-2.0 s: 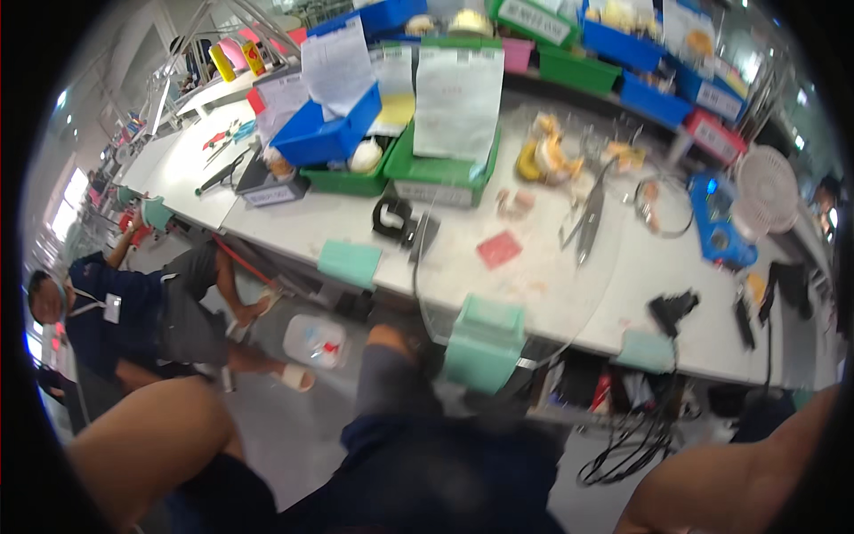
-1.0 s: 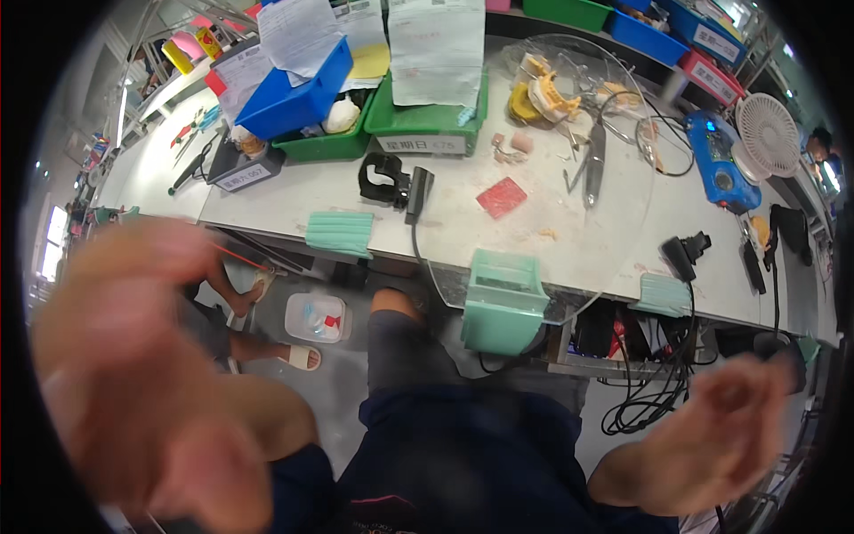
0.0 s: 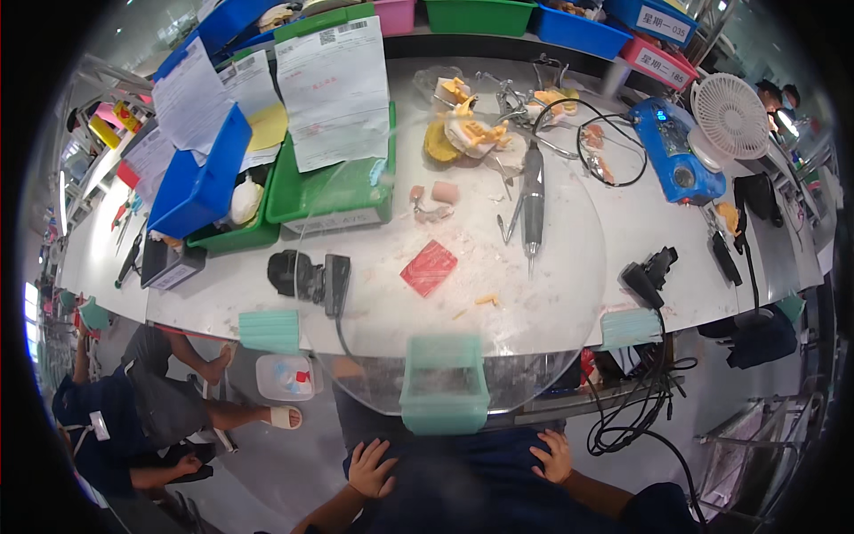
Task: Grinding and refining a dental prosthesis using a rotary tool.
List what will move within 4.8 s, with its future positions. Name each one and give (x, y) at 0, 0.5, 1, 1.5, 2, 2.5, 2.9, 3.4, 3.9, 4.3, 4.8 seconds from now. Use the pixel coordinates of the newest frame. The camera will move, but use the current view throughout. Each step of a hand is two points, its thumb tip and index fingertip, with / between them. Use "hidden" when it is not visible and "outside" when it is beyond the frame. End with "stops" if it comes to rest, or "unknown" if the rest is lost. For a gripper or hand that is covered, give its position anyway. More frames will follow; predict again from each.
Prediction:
black strap-on camera: (647, 278) (647, 278) (647, 278) (647, 278) (647, 278) (654, 285) (677, 350) (639, 397) (584, 400) (587, 407) (603, 416)
left hand: (395, 478)/(396, 459) (388, 456)/(390, 435) (367, 430)/(370, 409) unknown
right hand: (533, 467)/(532, 449) (531, 453)/(532, 434) (514, 434)/(517, 419) (518, 438)/(520, 419) (669, 459)/(668, 465) (686, 272)/(687, 240) (698, 337)/(715, 320) (656, 373)/(649, 360) (613, 408)/(616, 389) (615, 408)/(620, 390) (639, 391)/(656, 404)

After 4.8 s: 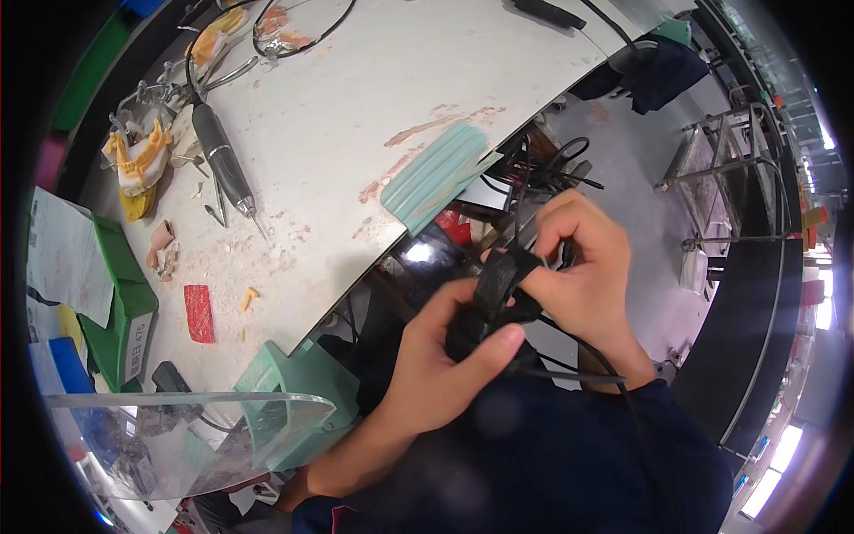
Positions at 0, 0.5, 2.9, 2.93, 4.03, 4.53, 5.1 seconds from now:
black strap-on camera: (494, 296) (527, 293) hidden hidden hidden hidden hidden
black strap-on camera: (171, 398) (171, 398) (171, 398) (171, 398) (171, 398) (158, 425) (204, 501)
left hand: (518, 339)/(498, 301) (508, 327)/(503, 299) (553, 404)/(565, 369) (551, 404)/(564, 371) (243, 470)/(217, 456) (127, 441)/(127, 421) (162, 507)/(124, 471)
right hand: (510, 249)/(550, 249) (564, 240)/(528, 258) (378, 292)/(383, 281) (374, 294)/(378, 283) (358, 194)/(348, 187) (324, 197)/(342, 212) (369, 246)/(361, 263)

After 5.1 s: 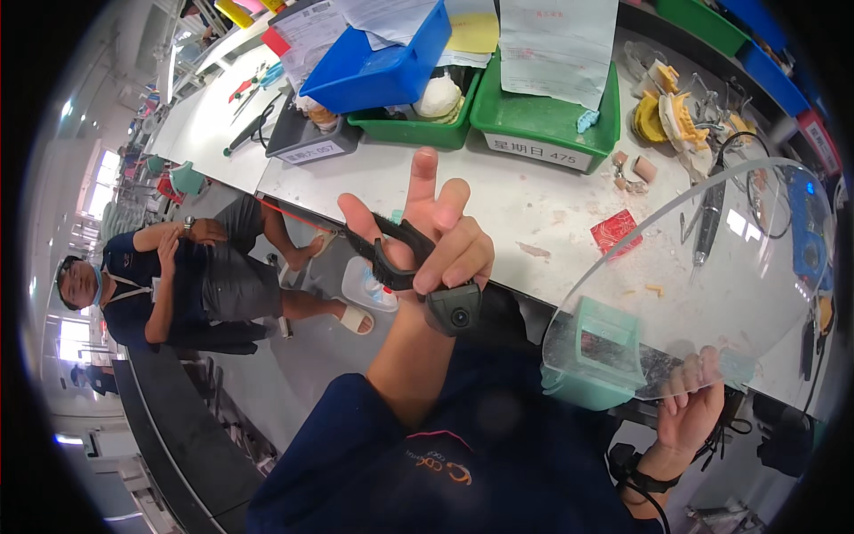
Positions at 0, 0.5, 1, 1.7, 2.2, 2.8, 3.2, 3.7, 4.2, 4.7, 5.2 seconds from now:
black strap-on camera: (427, 280) (505, 447) (496, 438) (472, 393) (448, 371) (434, 404) (418, 411) (462, 307) (575, 178) (573, 203) (519, 198)
left hand: (343, 199)/(427, 144) (508, 458)/(494, 445) (511, 412)/(487, 408) (470, 402)/(493, 365) (449, 328)/(491, 307) (489, 342)/(492, 332) (367, 292)/(392, 278) (430, 129)/(452, 138) (516, 40)/(531, 44) outside (680, 89)/(689, 79)
right hand: (713, 359)/(706, 359) (526, 499)/(535, 472) (515, 456)/(527, 435) (483, 416)/(502, 387) (479, 411)/(471, 383) (450, 439)/(432, 418) (534, 525)/(530, 509) (787, 269)/(777, 280) (592, 204)/(571, 203) (587, 217)/(553, 222) (590, 235)/(575, 240)

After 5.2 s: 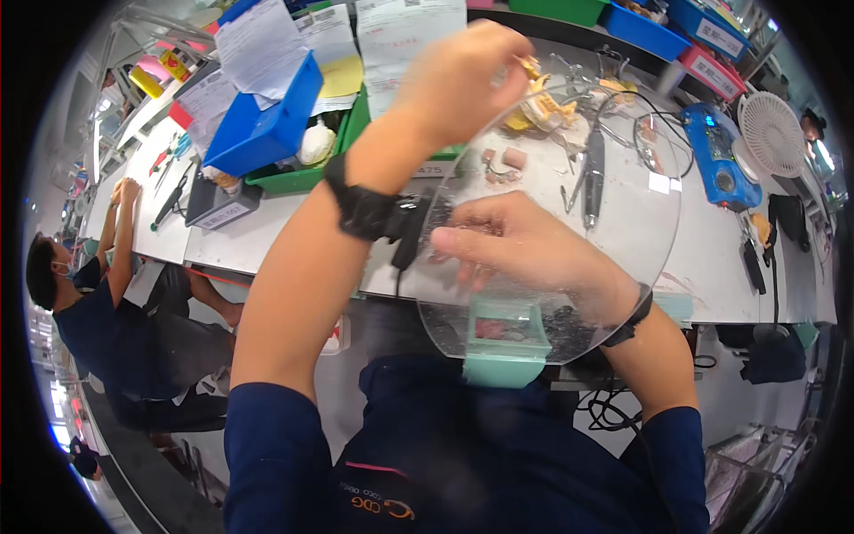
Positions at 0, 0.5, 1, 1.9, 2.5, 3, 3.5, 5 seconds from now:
left hand: (517, 75)/(523, 62) (411, 206)/(413, 206) (500, 189)/(500, 175) (530, 193)/(534, 173) (644, 259)/(628, 264) (532, 148)/(531, 140) (536, 116)/(532, 106) (511, 147)/(507, 138)
right hand: (444, 231)/(443, 239) (679, 254)/(670, 256) (587, 178)/(584, 186) (656, 134)/(656, 146) (610, 98)/(616, 104) (557, 158)/(563, 156) (521, 206)/(524, 194) (595, 120)/(590, 131)

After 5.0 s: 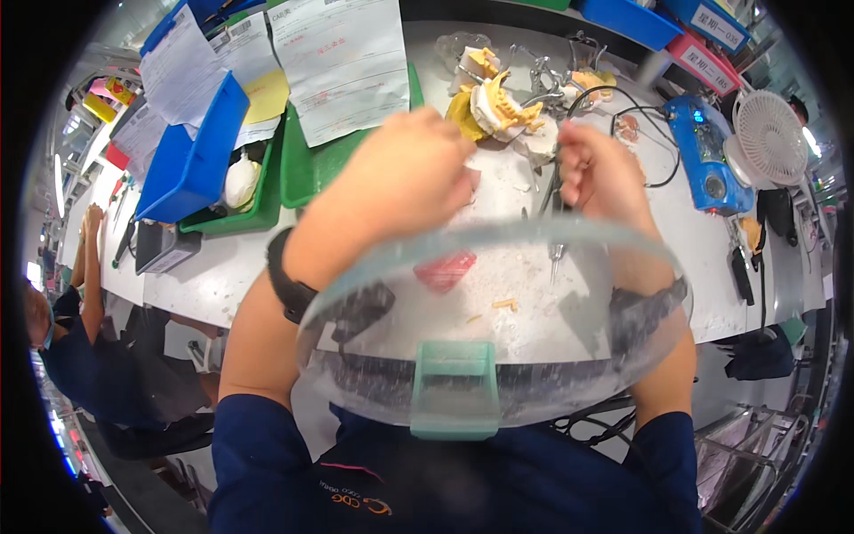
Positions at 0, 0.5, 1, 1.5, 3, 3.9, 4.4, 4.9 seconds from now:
pink finger sleeve: hidden (483, 162) (501, 183) (494, 176) (452, 192) (545, 179) (586, 176) (528, 133)
dark gray rotary handpiece: (560, 194) (560, 194) (560, 194) (560, 194) (560, 194) (563, 197) (624, 160) (589, 185)
left hand: (456, 167)/(452, 155) (476, 178)/(480, 151) (481, 196)/(494, 166) (479, 194)/(494, 163) (450, 157)/(466, 200) (432, 197)/(456, 179) (439, 166)/(453, 116) (430, 160)/(420, 107)
right hand: (563, 126)/(556, 139) (522, 194)/(537, 152) (522, 193)/(532, 153) (512, 200)/(520, 154) (485, 274)/(497, 139) (552, 184)/(586, 211) (650, 123)/(582, 130) (537, 152)/(551, 118)

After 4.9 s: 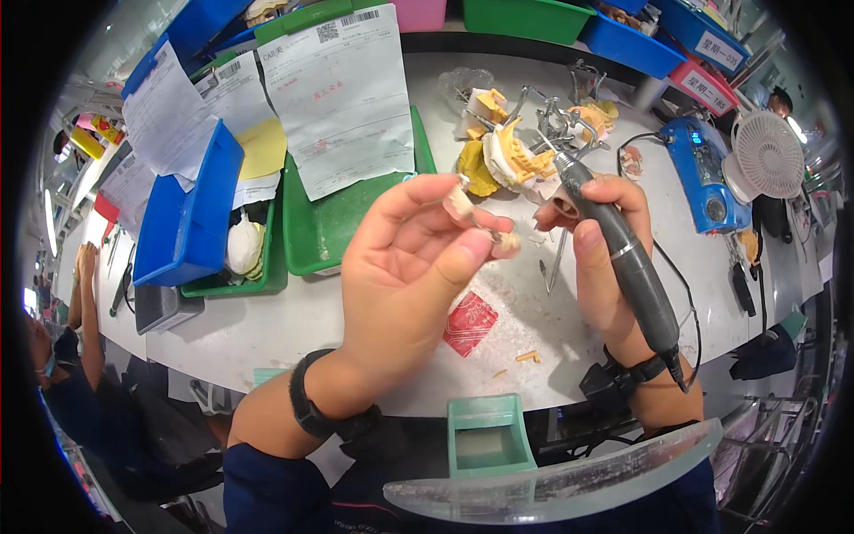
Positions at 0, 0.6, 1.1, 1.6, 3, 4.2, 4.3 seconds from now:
pink finger sleeve: (566, 203) (583, 231) (601, 237) (582, 258) (563, 330) (603, 319) (606, 315)
partial denture with metal frame: (480, 227) (501, 244) (516, 254) (508, 250) (517, 288) stops
dark gray rotary handpiece: (623, 254) (628, 286) (645, 284) (618, 314) (605, 391) (629, 374) (633, 368)
left hand: (474, 244)/(456, 178) (480, 255)/(470, 183) (494, 279)/(484, 232) (504, 271)/(477, 205) (517, 296)/(524, 245) (521, 303)/(532, 251) (520, 301)/(535, 252)
right hand: (577, 225)/(587, 185) (554, 273)/(608, 237) (626, 296)/(625, 218) (541, 288)/(593, 271) (563, 409)/(577, 361) (613, 414)/(627, 344) (625, 414)/(636, 341)

